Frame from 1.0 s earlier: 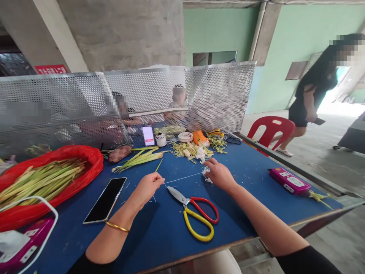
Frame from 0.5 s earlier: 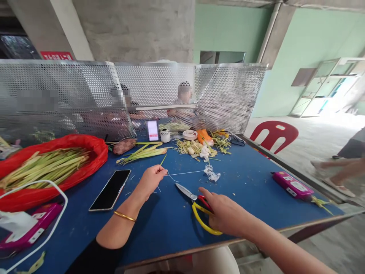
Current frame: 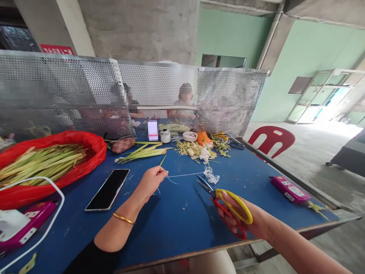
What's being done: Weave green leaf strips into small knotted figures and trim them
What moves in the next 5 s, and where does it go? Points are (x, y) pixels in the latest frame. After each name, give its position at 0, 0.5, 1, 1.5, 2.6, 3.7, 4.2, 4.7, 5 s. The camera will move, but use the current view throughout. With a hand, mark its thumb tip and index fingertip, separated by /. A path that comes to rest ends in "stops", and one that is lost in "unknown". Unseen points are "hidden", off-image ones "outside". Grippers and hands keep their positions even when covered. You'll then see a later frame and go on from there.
scissors with red and yellow handles: (224, 202) (210, 184) (194, 188) (199, 192) stops
tangled white string: (210, 176) (208, 171) (211, 174) (211, 174) (211, 174) (211, 174) (183, 161) (183, 169) (180, 166)
short length of white string: hidden (177, 177) (173, 176) (208, 164) (240, 168) (248, 174) stops
left hand: (169, 171)/(166, 177) (169, 172)/(165, 178) (178, 169)/(174, 175) (201, 164)/(198, 168) (197, 179)/(198, 180) (193, 174)/(194, 177) (185, 162)/(185, 163) (187, 162)/(184, 164) (178, 159)/(176, 163)
right hand: (220, 192)/(217, 203) (200, 177)/(203, 185) (195, 189)/(194, 188) (195, 167)/(196, 173) (242, 157)/(239, 159) (206, 168)/(205, 168) (185, 158)/(186, 162) (187, 159)/(189, 163) (194, 154)/(196, 157)

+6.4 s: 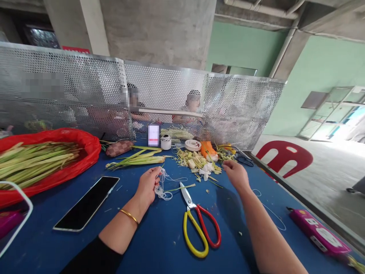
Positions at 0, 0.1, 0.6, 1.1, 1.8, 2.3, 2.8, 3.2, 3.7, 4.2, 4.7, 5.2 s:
tangled white string: (163, 187) (162, 188) (172, 187) (167, 191) (163, 188) (158, 187) (157, 186) (157, 187) (175, 175) (158, 186) (155, 188) (170, 185)
left hand: (163, 168)/(159, 171) (163, 167)/(160, 171) (177, 171)/(173, 176) (171, 171)/(168, 175) (161, 174)/(161, 177) (156, 171)/(158, 173) (207, 166)/(203, 157) (194, 163)/(193, 167) (174, 162)/(171, 169) (160, 162)/(159, 169) (147, 164)/(147, 172) (182, 164)/(184, 162)
right hand: (218, 167)/(218, 165) (207, 173)/(208, 171) (180, 184)/(177, 178) (204, 164)/(203, 168) (227, 155)/(229, 157) (232, 154)/(227, 150) (215, 162)/(209, 161) (211, 163)/(205, 165) (214, 160)/(214, 162) (219, 161)/(223, 162) (221, 160)/(224, 162) (218, 160)/(218, 162)

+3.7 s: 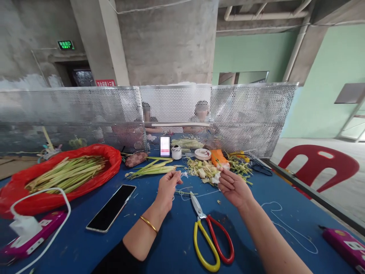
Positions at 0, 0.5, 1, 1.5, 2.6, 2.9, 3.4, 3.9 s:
tangled white string: (182, 183) (169, 193) (166, 194) (180, 192) (195, 183) (194, 184) (184, 188) (184, 189)
short pale green leaf strip: (184, 193) (184, 193) (184, 193) (184, 193) (196, 181) (195, 183) (213, 177) (270, 174)
left hand: (182, 170)/(181, 177) (170, 171)/(170, 177) (159, 172)/(160, 180) (192, 172)/(194, 170) (195, 179)/(195, 181) (194, 180)/(195, 182) (179, 180)/(180, 182) (178, 182)/(181, 184)
right hand: (221, 168)/(222, 170) (229, 169)/(233, 170) (231, 168)/(234, 170) (228, 168)/(228, 171) (199, 181)/(198, 183) (196, 184)/(196, 186) (227, 170)/(226, 174) (289, 174)/(287, 174)

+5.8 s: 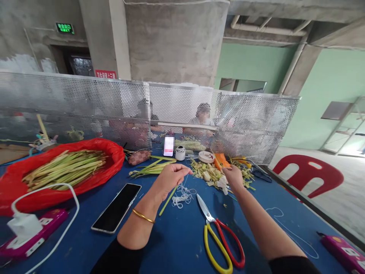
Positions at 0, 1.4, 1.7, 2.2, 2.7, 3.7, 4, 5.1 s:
tangled white string: (183, 196) (185, 198) (213, 192) (204, 184) (198, 181) (207, 189) (208, 189) (184, 198)
left hand: (191, 169)/(193, 175) (219, 195)/(219, 194) (212, 186)/(212, 191) (203, 176)/(200, 180) (200, 172)/(197, 178) (211, 183)/(208, 189) (199, 177)/(200, 181) (153, 157)/(150, 162)
right hand: (219, 164)/(221, 163) (221, 178)/(221, 180) (225, 176)/(224, 177) (230, 175)/(230, 177) (226, 183)/(226, 188) (210, 186)/(211, 190) (225, 177)/(225, 181) (229, 175)/(232, 179)

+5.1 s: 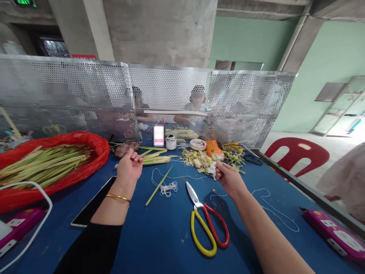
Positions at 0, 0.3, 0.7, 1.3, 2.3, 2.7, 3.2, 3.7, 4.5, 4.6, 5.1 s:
tangled white string: (169, 188) (169, 188) (173, 190) (167, 195) (163, 204) (161, 210) (182, 208) (191, 193) (166, 199) (173, 197) (170, 193)
left hand: (135, 149)/(131, 154) (135, 150)/(131, 154) (179, 150)/(175, 157) (161, 173)/(161, 175) (185, 140)/(190, 148) (195, 150)/(196, 161) (204, 188)/(196, 208) (197, 198)/(193, 212) (146, 180)/(154, 168) (173, 188)/(177, 179) (197, 210)/(196, 220)
right hand: (216, 161)/(219, 165) (224, 156)/(228, 162) (191, 177)/(193, 171) (242, 147)/(236, 161) (213, 189)/(209, 198) (208, 204)/(204, 203) (196, 192)/(194, 195) (204, 183)/(207, 190) (204, 193)/(208, 199) (201, 197)/(204, 201) (204, 200)/(200, 208)

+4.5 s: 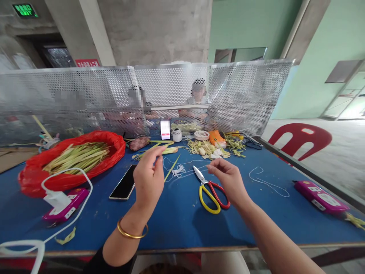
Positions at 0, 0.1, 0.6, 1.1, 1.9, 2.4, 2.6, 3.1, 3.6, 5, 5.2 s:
scissors with red and yellow handles: (210, 191) (210, 191) (210, 191) (210, 191) (206, 188) (224, 201) (225, 205) (226, 208) (227, 202) (219, 193) (219, 193)
tangled white string: (179, 170) (184, 170) (181, 169) (181, 168) (185, 169) (185, 166) (185, 167) (187, 167) (187, 168) (199, 159) (206, 159)
left hand: (164, 156)/(168, 149) (183, 162)/(186, 157) (202, 179)/(203, 186) (201, 183)/(200, 189) (188, 176)/(189, 182) (183, 168)/(183, 174) (183, 168)/(184, 174) (186, 171)/(187, 176) (188, 177)/(189, 182) (201, 160)/(199, 163) (208, 162)/(206, 165)
right hand: (207, 165)/(210, 170) (205, 168)/(207, 172) (207, 171)/(205, 178) (200, 177)/(204, 184) (214, 197)/(209, 184) (232, 192)/(215, 197) (240, 191)/(215, 201) (235, 191)/(212, 202) (231, 187)/(210, 197) (198, 174)/(196, 173) (195, 170)/(198, 175)

